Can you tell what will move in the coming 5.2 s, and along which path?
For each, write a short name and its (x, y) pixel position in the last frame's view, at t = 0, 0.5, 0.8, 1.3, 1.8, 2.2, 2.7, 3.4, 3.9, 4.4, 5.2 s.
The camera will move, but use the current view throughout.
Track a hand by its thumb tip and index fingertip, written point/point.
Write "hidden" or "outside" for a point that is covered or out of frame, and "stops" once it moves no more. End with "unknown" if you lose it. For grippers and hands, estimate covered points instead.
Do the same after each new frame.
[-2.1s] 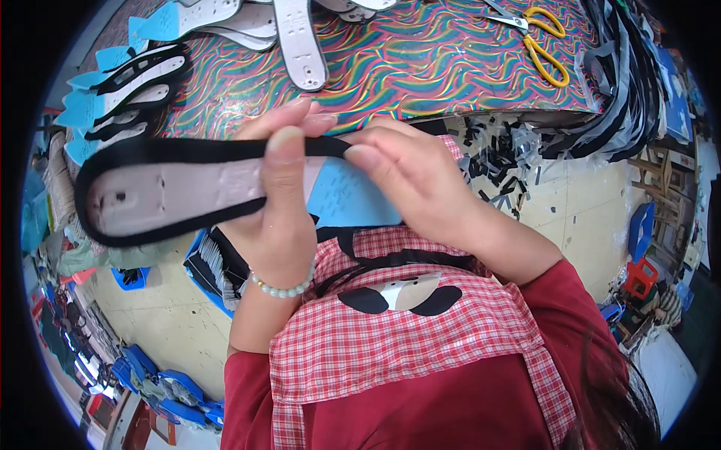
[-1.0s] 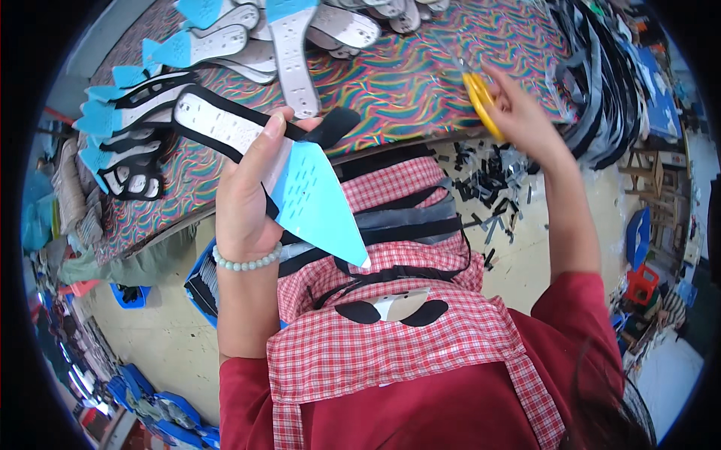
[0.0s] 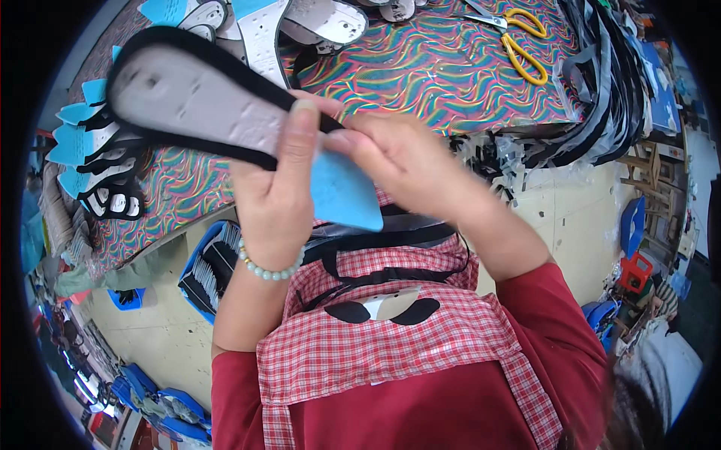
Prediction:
blue-tipped white insole: (248, 121) (299, 243) hidden (94, 123) stops
long black edging strip: hidden hidden hidden hidden (284, 271) (254, 284) (203, 357) (216, 236) (184, 239) stops
left hand: (311, 117)/(330, 106) (117, 386)/(262, 74) (98, 133)/(83, 71) (157, 124)/(149, 100) (200, 242)/(197, 235) (245, 284)/(254, 275) (135, 360)/(129, 349) (221, 251)/(219, 234) (200, 251)/(202, 227) (198, 251)/(196, 227) (204, 249)/(197, 226)
right hand: (339, 149)/(343, 149) (314, 273)/(313, 286) (359, 81)/(352, 69) (351, 105)/(357, 95) (474, 188)/(473, 178) (269, 288)/(266, 274) (284, 361)/(283, 348) (227, 219)/(204, 197) (219, 250)/(207, 242) (209, 247)/(207, 239) (206, 239)/(206, 221)

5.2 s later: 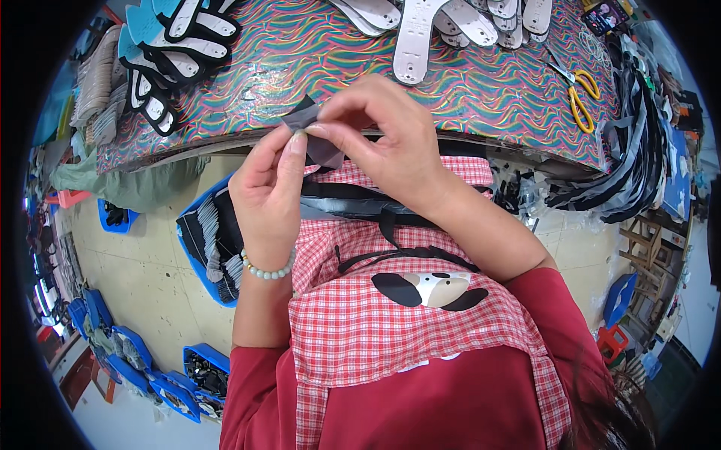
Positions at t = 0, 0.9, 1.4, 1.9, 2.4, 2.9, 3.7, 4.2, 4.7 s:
blue-tipped white insole: (418, 20) (418, 20) (418, 20) (418, 20) (418, 20) (402, 20) (364, 117) (340, 98) (389, 94)
long black edging strip: (302, 116) (292, 143) (190, 309) (452, 105) (468, 75) (526, 80) (433, 107) (432, 80) (443, 90)
translucent backing film: (324, 151) (354, 160) (514, 289) (469, 242) stops
left hand: (297, 144)/(297, 122) (261, 131)/(294, 125) (69, 302)/(68, 299) (424, 93)/(425, 19) (439, 94)/(439, 82) outside (383, 103)/(381, 85) (359, 37)/(396, 8) (430, 35)/(426, 31)
right hand: (320, 128)/(332, 111) (393, 169)/(400, 155) (615, 312)/(618, 313) (489, 111)/(453, 116) (489, 55)/(475, 48) (517, 52)/(504, 46) (426, 93)/(428, 86) (439, 104)/(419, 93) (415, 153)/(421, 142)

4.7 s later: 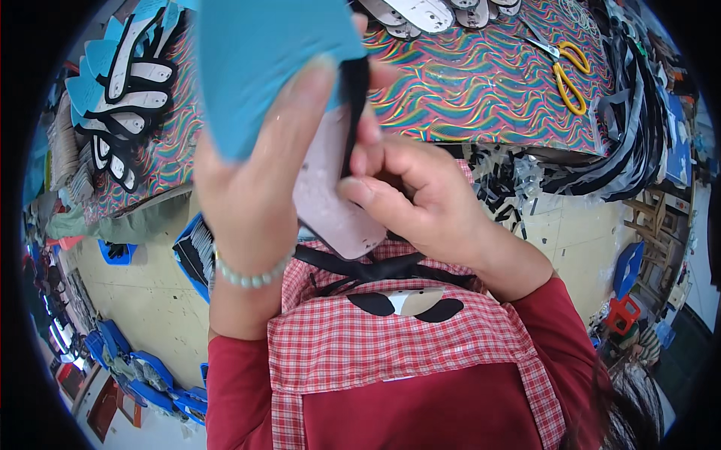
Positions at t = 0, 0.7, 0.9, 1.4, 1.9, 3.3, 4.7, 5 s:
yellow-handled scissors: (560, 63) (560, 63) (560, 63) (560, 63) (560, 63) (560, 63) (524, 110) (425, 210)
blue-tipped white insole: (310, 129) (302, 123) (224, 121) (245, 121) (317, 190) (267, 172) (305, 144) (297, 142)
long black edging strip: (355, 124) (345, 121) (343, 132) (373, 110) (393, 112) (344, 162) (369, 101) (361, 99)
left hand: (308, 62)/(334, 41) (283, 95)/(369, 89) (238, 81)/(307, 90) (239, 90)/(296, 76) (354, 195)/(355, 162) (337, 156)/(348, 131) (306, 109)/(326, 101) (299, 104)/(325, 83)
right hand: (347, 197)/(357, 179) (381, 99)/(363, 48) (373, 131)/(357, 69) (371, 153)/(367, 113) (423, 202)/(402, 73) (349, 196)/(353, 156) (522, 132)/(532, 98) (406, 251)/(404, 166)

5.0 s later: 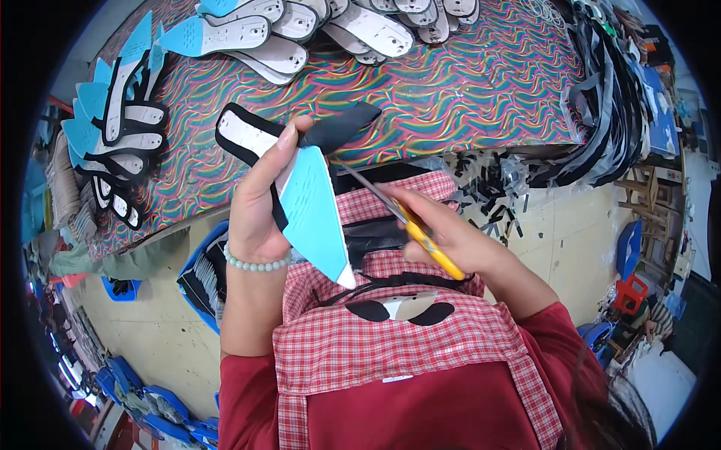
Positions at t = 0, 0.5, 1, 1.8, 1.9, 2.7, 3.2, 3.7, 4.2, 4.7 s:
yellow-handled scissors: (408, 223) (496, 95) (537, 65) stops
blue-tipped white insole: (287, 174) (277, 129) (299, 203) (103, 136) stops
blue-tipped white insole: (212, 36) (212, 36) (212, 36) (212, 36) (212, 37) (245, 126) (240, 25) (230, 150) (281, 171) (294, 211)
blue-tipped white insole: hidden hidden hidden hidden hidden (277, 150) (279, 51) (271, 36) stops
long black edging strip: (341, 126) (365, 87) (365, 87) (345, 121) (339, 117) (341, 165) (357, 151) (375, 138) (339, 168) (344, 187)
left hand: (285, 140)/(306, 118) (298, 101)/(311, 96) (122, 219)/(189, 80) (235, 91)/(217, 49) (243, 72)/(226, 31) (237, 175)/(259, 156) (216, 55)/(238, 21) (207, 214)/(225, 190) (277, 133)/(285, 125) (283, 180)/(286, 157)
right hand: (396, 262)/(386, 184) (503, 110)/(512, 75) (358, 189)/(366, 183) (308, 64)/(303, 54) (293, 52)/(288, 40) (312, 118)/(294, 106) (289, 66)/(284, 52) (386, 135)/(355, 128) (322, 139)/(319, 134) (331, 163)/(336, 150)

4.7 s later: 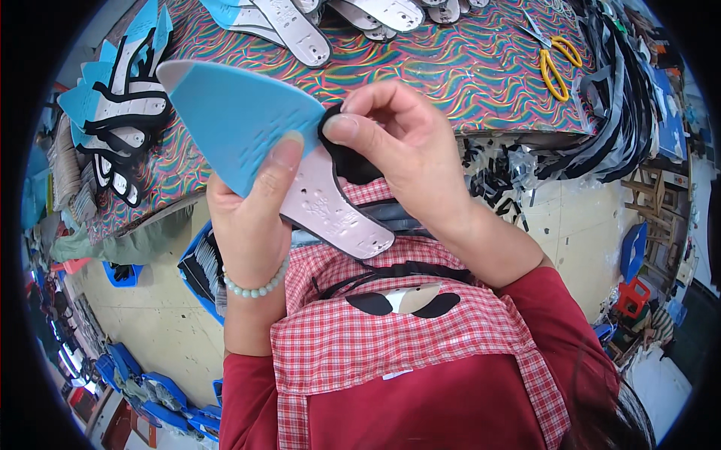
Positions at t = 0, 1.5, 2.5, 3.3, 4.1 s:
blue-tipped white insole: (291, 171) (225, 162) (293, 95) (202, 142) (248, 78)
long black edging strip: (347, 155) (305, 147) (345, 143) (331, 130) (327, 77)
left hand: (283, 148)/(287, 125) (239, 120)/(274, 72) (314, 102)/(322, 89) (155, 124)/(179, 120) (286, 121)/(302, 79)
right hand: (334, 128)/(340, 116) (338, 206)/(332, 195) (346, 87)/(342, 72) (324, 185)/(327, 135) (365, 85)/(352, 63)

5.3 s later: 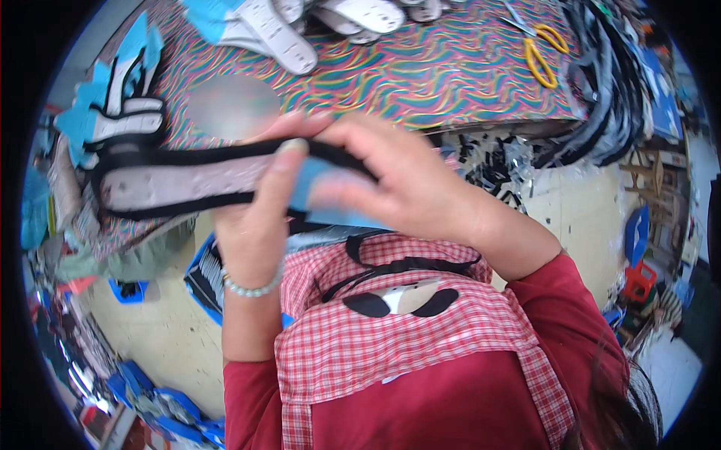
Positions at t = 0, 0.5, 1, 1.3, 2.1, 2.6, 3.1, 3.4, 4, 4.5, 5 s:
yellow-handled scissors: (533, 42) (535, 45) (506, 121) (344, 163) (397, 150) (505, 33) stops
blue-tipped white insole: (242, 180) (53, 223) (282, 102) (209, 155) (271, 107) (294, 85) (300, 276) (102, 92) (119, 84) (139, 75) (139, 75)
blue-tipped white insole: (261, 22) (261, 22) (261, 22) (261, 22) (261, 22) (261, 22) (261, 22) (261, 22) (216, 47) (254, 170) (273, 154)
long black edging strip: (332, 155) (296, 149) (343, 83) (302, 103) (327, 87) (366, 70) (366, 70) (340, 126) (339, 113) (321, 131) (329, 139)
left hand: (285, 154)/(285, 126) (49, 232)/(50, 225) (280, 78)/(301, 69) (201, 120)/(229, 91) (273, 77)/(298, 69) (333, 88)/(349, 81) (135, 365)/(240, 137) (155, 164)/(141, 101) (182, 3)/outside (246, 137)/(259, 125) (270, 141)/(270, 116)
right hand: (327, 202)/(316, 143) (534, 50)/(539, 30) (482, 133)/(479, 85) (330, 218)/(318, 127) (378, 187)/(367, 105) (418, 87)/(410, 77) (327, 247)/(321, 254) (372, 82)/(391, 74) (392, 56)/(395, 56) (328, 120)/(325, 102) (307, 118)/(311, 103)

